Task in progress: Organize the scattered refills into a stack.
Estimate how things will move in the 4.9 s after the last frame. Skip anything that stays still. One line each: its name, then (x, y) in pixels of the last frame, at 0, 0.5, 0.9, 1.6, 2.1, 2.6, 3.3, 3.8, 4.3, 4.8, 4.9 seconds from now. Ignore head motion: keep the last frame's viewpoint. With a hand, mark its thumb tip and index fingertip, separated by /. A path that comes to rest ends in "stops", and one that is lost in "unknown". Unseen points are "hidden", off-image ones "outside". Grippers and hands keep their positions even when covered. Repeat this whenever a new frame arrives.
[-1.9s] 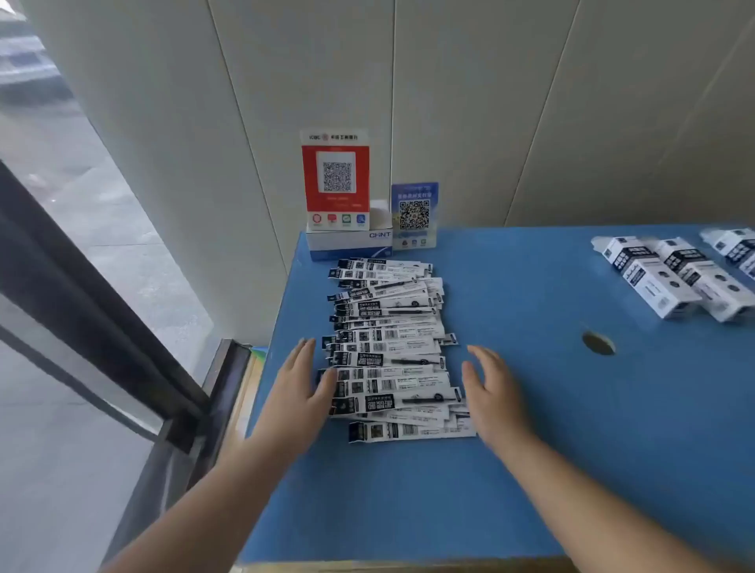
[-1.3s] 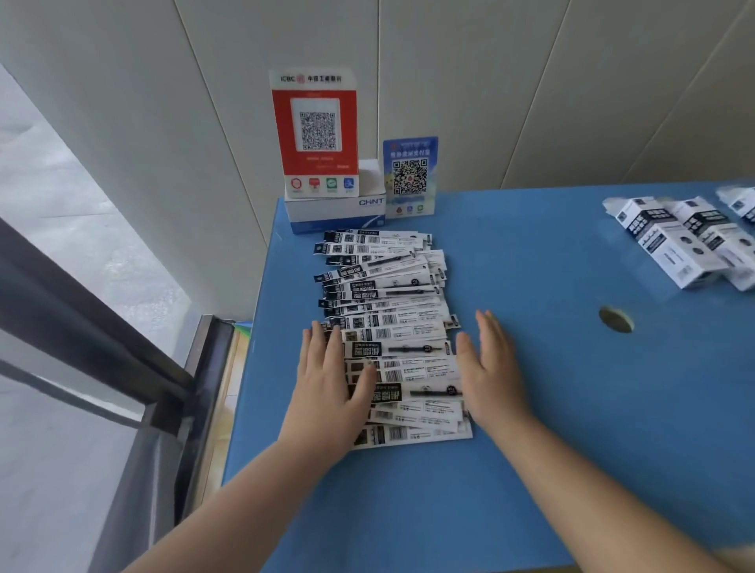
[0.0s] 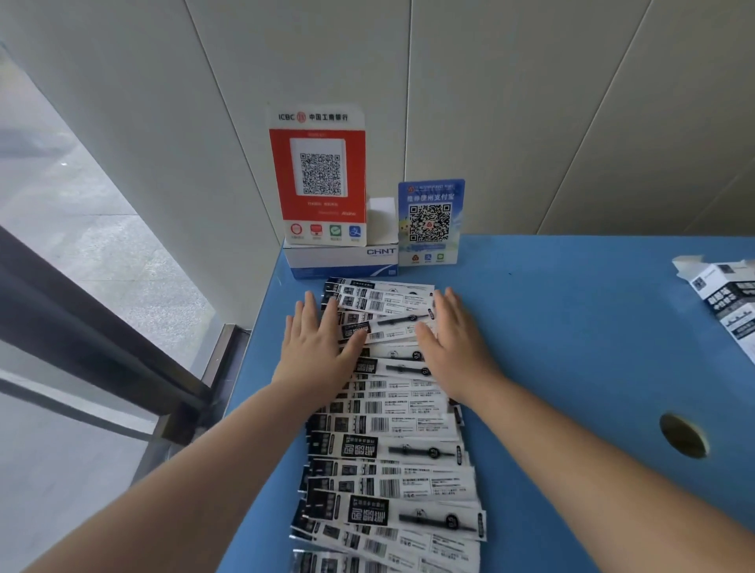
large pile of refill packs: (387, 413) (383, 418) (385, 438) (368, 478) (355, 524) (343, 523) (356, 451) (358, 453) (374, 471) (377, 494) (376, 494)
left hand: (360, 329)/(329, 294) (359, 318)/(358, 293) (359, 335)/(366, 310) (332, 390)/(334, 336) (392, 530)/(370, 424) (390, 551)/(386, 471) (388, 505)/(396, 441) (401, 487)/(394, 415) (363, 309)/(363, 298) (387, 527)/(398, 393) (387, 501)/(396, 390)
right hand: (419, 321)/(437, 288) (403, 315)/(401, 297) (407, 332)/(402, 307) (426, 369)/(423, 338) (387, 528)/(418, 412) (398, 559)/(411, 425) (370, 336)/(375, 310) (370, 352)/(369, 321) (405, 358)/(402, 343) (447, 377)/(437, 354) (448, 386)/(437, 362)

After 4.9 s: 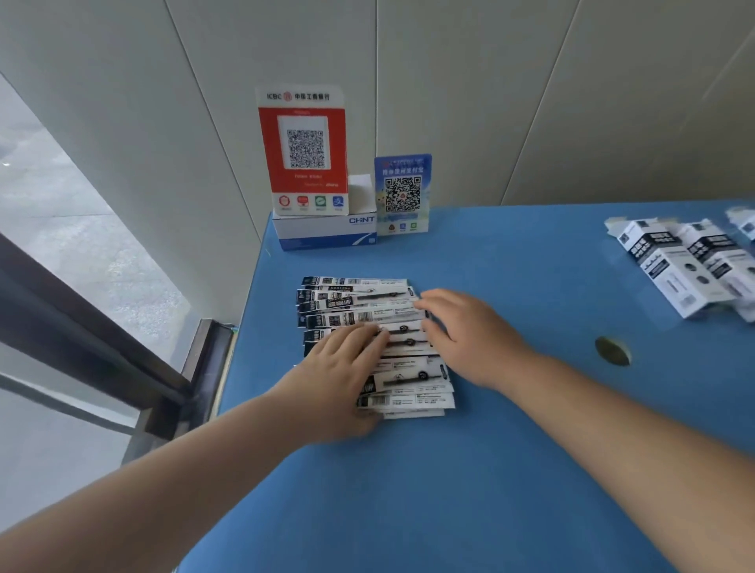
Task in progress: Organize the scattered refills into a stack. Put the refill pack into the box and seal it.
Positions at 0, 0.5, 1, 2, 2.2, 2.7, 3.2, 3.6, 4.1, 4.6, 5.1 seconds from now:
large pile of refill packs: (383, 337) (373, 323) (359, 327) stops
bundle of refill packs: hidden (386, 370) (388, 368) (377, 315) (375, 311) (365, 297) (314, 285) (311, 287) (487, 312) outside outside
pair of refill packs: hidden hidden hidden hidden (394, 339) (370, 358) (370, 355) (435, 311) (709, 377) outside outside
left hand: (381, 417)/(383, 329) (370, 391)/(378, 352) (383, 389)/(369, 363) (368, 339)/(369, 327) (376, 333)/(372, 325) (360, 320)/(362, 314) (307, 316)/(307, 315) (310, 316)/(310, 323) (467, 350)/(463, 353) outside outside
right hand: (426, 319)/(416, 304) (447, 324)/(437, 309) (479, 326)/(468, 313) (423, 370)/(429, 354) (419, 374)/(435, 367) (394, 370)/(389, 337) (383, 359)/(391, 361) (423, 320)/(440, 344) (669, 368)/(657, 365) outside outside

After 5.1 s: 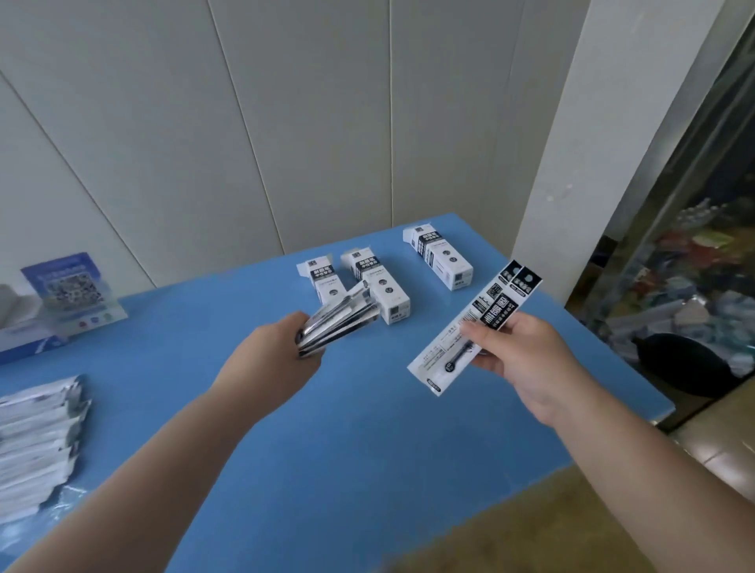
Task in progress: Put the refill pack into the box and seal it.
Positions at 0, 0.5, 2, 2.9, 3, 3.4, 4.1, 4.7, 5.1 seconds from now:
bundle of refill packs: (328, 324) (399, 323) (407, 354) stops
white and black refill box: (327, 284) (327, 284) (332, 296) (354, 319) (356, 328) (350, 327) (347, 324) (334, 322) (335, 322)
pair of refill packs: (475, 327) (508, 265) (456, 259) (462, 215) (447, 227) hidden hidden hidden hidden
pair of refill packs: hidden hidden hidden hidden hidden hidden (394, 335) (409, 304) (404, 302)
left hand: (313, 347)/(306, 346) (396, 343)/(381, 329) (345, 291)/(326, 300) (353, 360)/(333, 300) (355, 371)/(337, 307) (350, 369)/(329, 304) (353, 358)/(320, 304) (340, 356)/(328, 307) (342, 355)/(326, 305)
right hand: (463, 323)/(462, 324) (494, 268)/(492, 266) (446, 263)/(440, 267) (440, 221)/(438, 221) (426, 230)/(421, 238) (394, 274)/(391, 257) (410, 331)/(403, 329) (409, 327)/(409, 311) (405, 309)/(415, 318)

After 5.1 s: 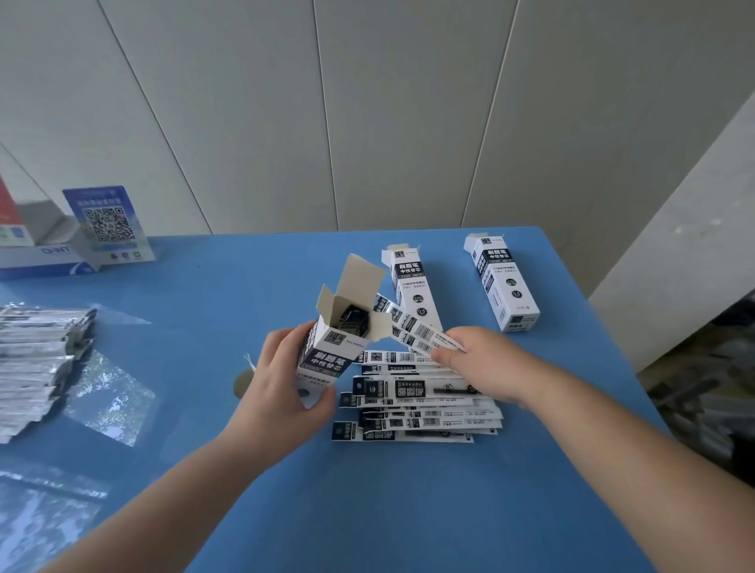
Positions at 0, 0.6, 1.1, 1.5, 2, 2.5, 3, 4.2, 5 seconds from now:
pair of refill packs: (432, 339) (471, 270) (359, 326) hidden hidden hidden hidden hidden hidden
pair of refill packs: hidden hidden hidden hidden (403, 373) (420, 365) (457, 276) hidden hidden
left hand: (331, 388)/(325, 325) (334, 394)/(329, 330) (333, 394)/(322, 332) (331, 393)/(314, 336) (331, 390)/(322, 339) (331, 387)/(315, 344) (334, 390)/(323, 340) (332, 389)/(320, 344) (330, 386)/(314, 346)
right hand: (430, 348)/(439, 363) (425, 296)/(419, 298) (360, 318)/(376, 294) (415, 382)/(418, 356) (415, 392)/(420, 382) (415, 367)/(443, 382) (454, 264)/(445, 267) (411, 362)/(412, 341) (454, 389)/(432, 385)

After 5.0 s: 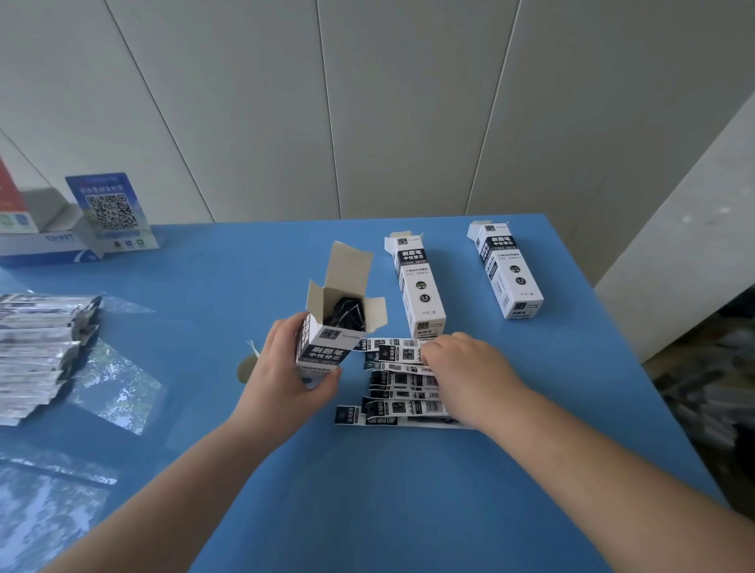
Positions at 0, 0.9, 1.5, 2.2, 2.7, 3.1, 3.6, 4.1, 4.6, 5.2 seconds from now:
pair of refill packs: (413, 356) (438, 237) (355, 313) hidden hidden hidden hidden hidden hidden hidden
pair of refill packs: hidden hidden hidden (417, 359) (434, 334) (430, 281) (392, 248) (408, 246) (385, 285) (381, 282)
left hand: (334, 370)/(317, 330) (339, 374)/(325, 320) stops
right hand: (457, 375)/(435, 371) (408, 234)/(410, 246) (350, 281)/(371, 271) (445, 365)/(445, 376) (447, 345)/(441, 347) (425, 283)/(420, 271) (378, 262)/(377, 266) (390, 263)/(387, 276) (344, 279)/(369, 285) (351, 284)/(380, 294)

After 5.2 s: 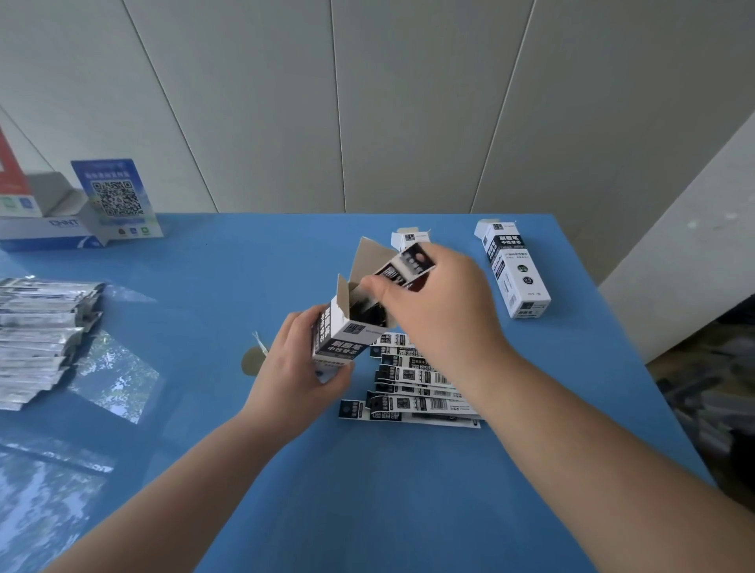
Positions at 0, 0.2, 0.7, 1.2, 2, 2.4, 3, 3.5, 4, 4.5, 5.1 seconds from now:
pair of refill packs: (393, 276) (363, 282) hidden hidden hidden hidden hidden hidden hidden hidden hidden
pair of refill packs: hidden hidden hidden (422, 353) (444, 310) (478, 241) (468, 230) (429, 251) (369, 300) hidden hidden
right hand: (362, 277)/(392, 288) (357, 271)/(376, 278) (430, 306)/(425, 313) (450, 353)/(449, 362) (447, 329)/(454, 331) (437, 245)/(437, 250) (424, 241)/(426, 248) (375, 276)/(385, 295) (370, 286)/(370, 290) (429, 386)/(434, 361) (443, 375)/(455, 380)

